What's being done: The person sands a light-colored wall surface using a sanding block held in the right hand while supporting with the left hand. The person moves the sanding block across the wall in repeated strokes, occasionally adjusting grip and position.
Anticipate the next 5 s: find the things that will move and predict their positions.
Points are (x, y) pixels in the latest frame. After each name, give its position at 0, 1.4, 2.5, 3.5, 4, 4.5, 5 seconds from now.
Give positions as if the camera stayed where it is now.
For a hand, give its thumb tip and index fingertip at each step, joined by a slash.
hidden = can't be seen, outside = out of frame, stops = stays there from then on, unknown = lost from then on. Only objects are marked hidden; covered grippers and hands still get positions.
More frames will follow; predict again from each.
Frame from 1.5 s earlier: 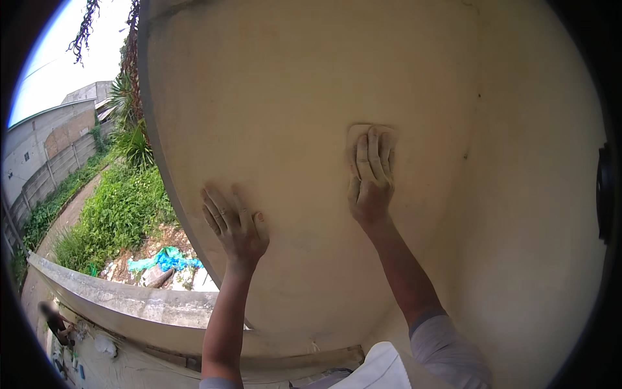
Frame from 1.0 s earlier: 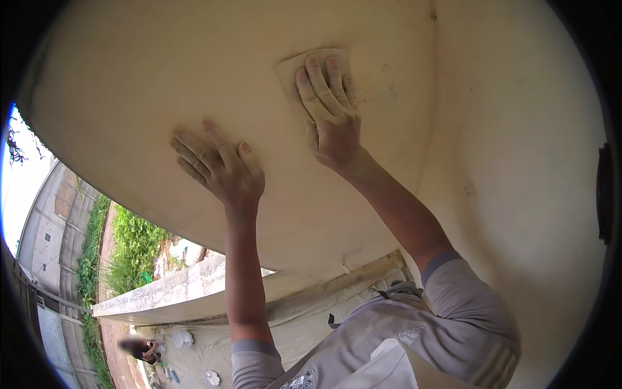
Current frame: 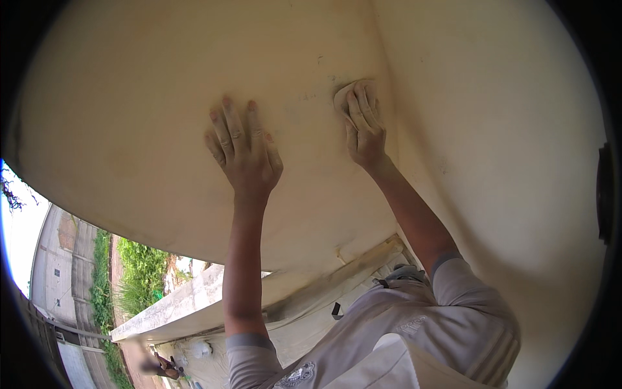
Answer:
reddish-brown sandpaper piece: (354, 98) (346, 79) (213, 103) (195, 148) (126, 126) (86, 153) (326, 264)
left hand: (263, 134)/(249, 102) (278, 76)/(279, 40) (194, 201)/(172, 185) (180, 214)/(162, 201) (186, 218)/(168, 205) (197, 222)/(183, 209) (281, 270)/(278, 262)
right hand: (340, 107)/(344, 83) (337, 93)/(334, 67) (222, 132)/(211, 103) (207, 161)/(187, 143) (147, 143)/(125, 129) (116, 166)/(95, 158) (324, 259)/(319, 252)

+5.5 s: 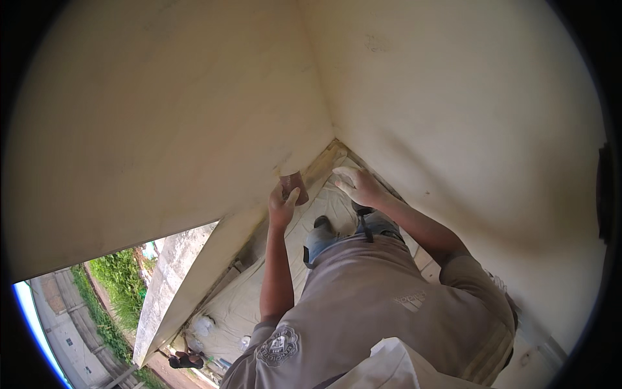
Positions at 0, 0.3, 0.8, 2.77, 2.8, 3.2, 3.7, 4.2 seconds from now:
reddish-brown sandpaper piece: (294, 188) (284, 198) (276, 196) (276, 298) (275, 299) (269, 316) (264, 321) (259, 320)
left hand: (297, 191)/(294, 184) (286, 201)/(281, 195) (278, 200)/(277, 194) (276, 305)/(270, 298) (277, 306)/(271, 300) (272, 319)/(266, 319) (269, 324)/(262, 323) (264, 330)/(257, 326)
right hand: (337, 185)/(335, 174) (437, 244)/(434, 223) (377, 214)/(321, 156) (277, 292)/(268, 284) (277, 293)/(266, 283) (268, 307)/(248, 283) (266, 311)/(245, 289) (263, 314)/(255, 307)

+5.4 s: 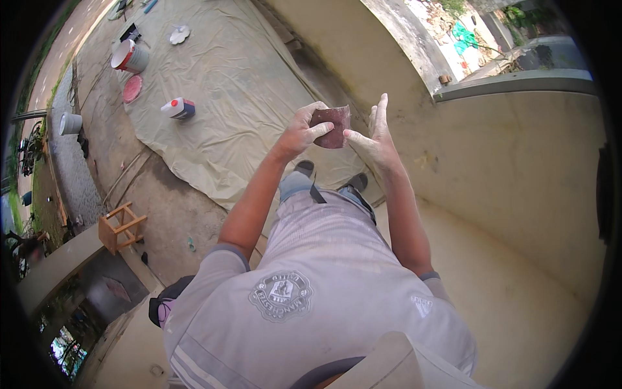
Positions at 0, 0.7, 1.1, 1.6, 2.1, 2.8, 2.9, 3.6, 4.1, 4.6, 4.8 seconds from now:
reddish-brown sandpaper piece: (330, 126) (355, 119) (359, 121) (360, 129) (370, 141) (392, 142) (385, 139) (380, 142) (395, 146) (385, 154) (380, 167)
left hand: (332, 127)/(334, 119) (353, 129)/(354, 113) (353, 130)/(358, 115) (350, 137)/(353, 124) (356, 144)/(356, 135) (375, 141)/(377, 136) (375, 144)/(377, 140) (369, 144)/(371, 134) (379, 147)/(382, 138) (380, 150)/(387, 145) (375, 160)/(380, 156)
right hand: (351, 124)/(377, 97) (372, 142)/(395, 117) (370, 145)/(414, 121) (368, 142)/(413, 121) (376, 151)/(417, 122) (390, 151)/(394, 140) (387, 151)/(392, 140) (385, 152)/(421, 131) (401, 153)/(410, 146) (401, 157)/(437, 142) (387, 168)/(401, 146)

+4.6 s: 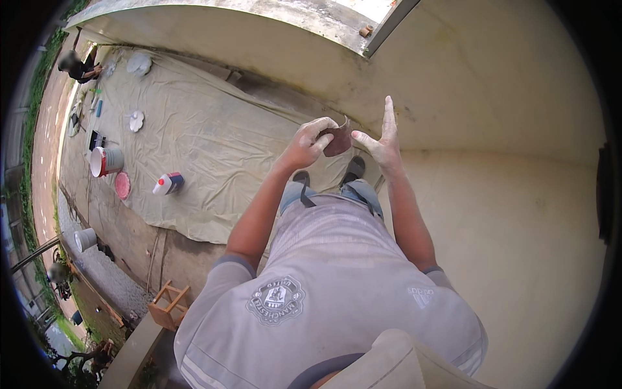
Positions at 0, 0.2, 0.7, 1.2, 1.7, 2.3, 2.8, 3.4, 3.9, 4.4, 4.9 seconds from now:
reddish-brown sandpaper piece: (336, 139) (338, 153) (384, 153) (456, 143) (475, 154) (561, 129) (583, 132) hidden hidden hidden hidden
left hand: (329, 138)/(333, 130) (330, 150)/(334, 143) (382, 141)/(381, 132) (539, 59)/(558, 47) (571, 126)/(587, 137) unknown
right hand: (352, 133)/(382, 97) (344, 151)/(349, 122) (388, 154)/(385, 134) (457, 141)/(458, 136) (478, 153)/(478, 151) (560, 130)/(571, 133) (581, 128)/(593, 136) unknown

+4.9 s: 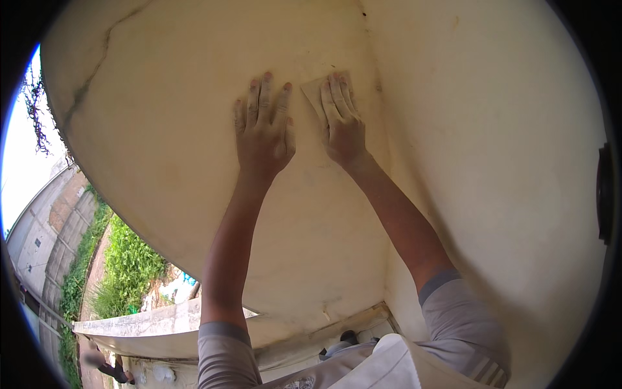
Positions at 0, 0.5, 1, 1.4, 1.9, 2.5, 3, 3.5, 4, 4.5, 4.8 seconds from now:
reddish-brown sandpaper piece: (326, 94) (346, 109) (355, 226) (362, 261) (387, 225) (352, 78) (336, 42) (330, 37) (310, 90) (329, 105) (289, 66)
left hand: (284, 118)/(285, 85) (284, 121)/(286, 88) (361, 100)/(363, 67) (366, 124)/(372, 101) (350, 152)/(363, 133) (318, 90)/(328, 62) (303, 91)/(309, 58) (296, 93)/(298, 59) (276, 107)/(274, 74) (248, 130)/(245, 108) (258, 134)/(255, 127)
right hand: (327, 107)/(330, 81) (346, 121)/(347, 94) (352, 234)/(351, 216) (360, 266)/(359, 251) (383, 229)/(386, 212) (348, 91)/(354, 66) (329, 66)/(336, 37) (324, 62)/(332, 33) (313, 103)/(313, 75) (324, 110)/(325, 83) (298, 88)/(297, 60)

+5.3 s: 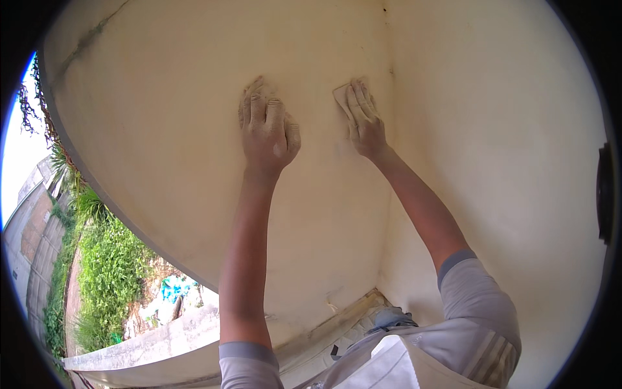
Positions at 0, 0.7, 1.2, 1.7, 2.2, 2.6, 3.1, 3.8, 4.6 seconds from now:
reddish-brown sandpaper piece: (351, 98) (334, 24) (335, 87) (327, 175) (351, 185) (370, 170) (356, 162) hidden hidden
left hand: (282, 117)/(282, 106) (281, 109)/(278, 109) (281, 117)/(278, 88) (247, 118)/(235, 82) (331, 123)/(339, 94) (300, 184)/(280, 165) (287, 236)/(261, 227) (308, 373)/(302, 375) (361, 386)/(364, 386)
right hand: (351, 99)/(350, 75) (335, 42)/(335, 18) (332, 88)/(328, 64) (327, 186)/(318, 166) (348, 196)/(352, 175) (370, 175)/(368, 165) (348, 171)/(351, 150) (325, 174)/(328, 152) (320, 171)/(325, 145)

